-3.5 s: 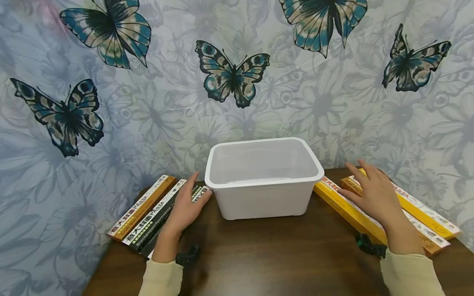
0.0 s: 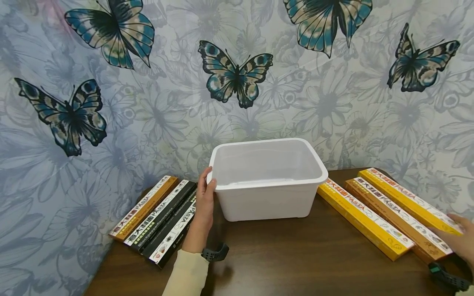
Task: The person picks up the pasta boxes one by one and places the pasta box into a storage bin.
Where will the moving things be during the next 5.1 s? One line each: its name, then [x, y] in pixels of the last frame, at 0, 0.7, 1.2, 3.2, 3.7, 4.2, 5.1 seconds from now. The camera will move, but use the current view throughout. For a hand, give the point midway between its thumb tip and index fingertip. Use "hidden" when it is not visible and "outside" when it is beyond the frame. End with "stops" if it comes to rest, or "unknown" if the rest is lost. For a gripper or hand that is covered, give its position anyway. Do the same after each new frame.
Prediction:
yellow pasta box: hidden [412, 194] [414, 194] [393, 155] [368, 156] [341, 158] [308, 162]

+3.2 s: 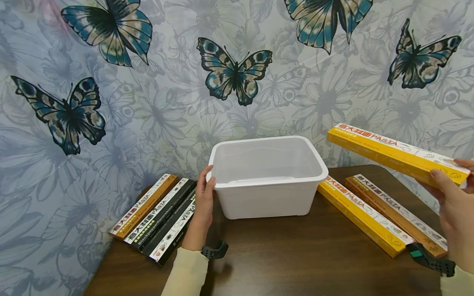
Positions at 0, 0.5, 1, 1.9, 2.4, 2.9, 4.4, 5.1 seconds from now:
yellow pasta box: [395, 154] [369, 155] [345, 155] [313, 159] [298, 163] [290, 169] [279, 173] hidden
right hand: [445, 163] [423, 161] [398, 155] [355, 146] [331, 145] [311, 150] [295, 165] [297, 163]

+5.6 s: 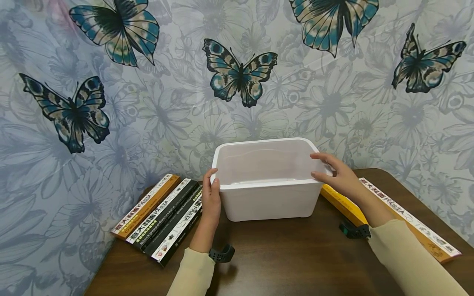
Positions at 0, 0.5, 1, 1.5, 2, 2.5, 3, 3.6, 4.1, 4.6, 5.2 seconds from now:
brown pasta box: [404, 216] [404, 216] [404, 216] [404, 216] [404, 216] [404, 216] [404, 216] [404, 216] [392, 211] [393, 210] [398, 204]
right hand: [312, 165] [326, 170] [344, 178] [376, 186] [398, 196] [413, 206] [419, 214] [425, 222] [421, 221] [424, 228] [431, 215]

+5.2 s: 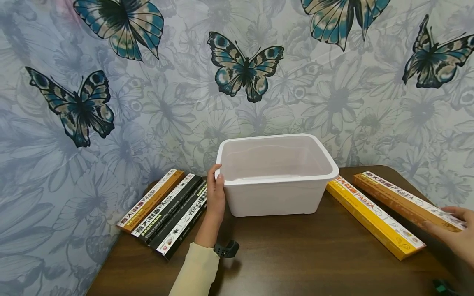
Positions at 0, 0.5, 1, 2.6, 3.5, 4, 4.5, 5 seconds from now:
brown pasta box: [407, 203] [413, 197] [416, 193] hidden [327, 150] [312, 152] [302, 159] [290, 162]
right hand: [439, 215] [451, 203] [465, 192] unknown

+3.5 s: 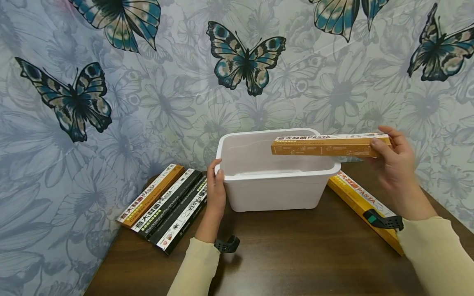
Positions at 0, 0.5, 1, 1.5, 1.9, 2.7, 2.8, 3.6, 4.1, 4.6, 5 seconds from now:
brown pasta box: [331, 146] [315, 148] [305, 154] [292, 158] [271, 170] stops
right hand: [378, 133] [354, 133] [332, 137] [318, 141] [315, 143] [323, 146] [323, 146] [331, 144] [360, 152] [376, 171] [387, 185]

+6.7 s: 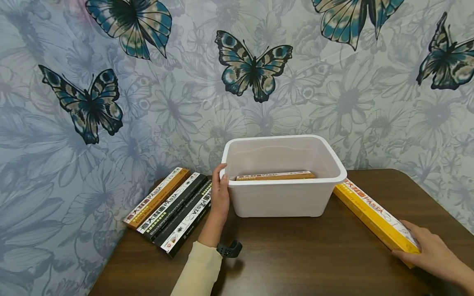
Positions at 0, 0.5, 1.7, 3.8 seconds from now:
yellow pasta box: [378, 218] [378, 218] [387, 208] [399, 166]
right hand: [400, 237] [403, 236] [423, 214] [458, 178]

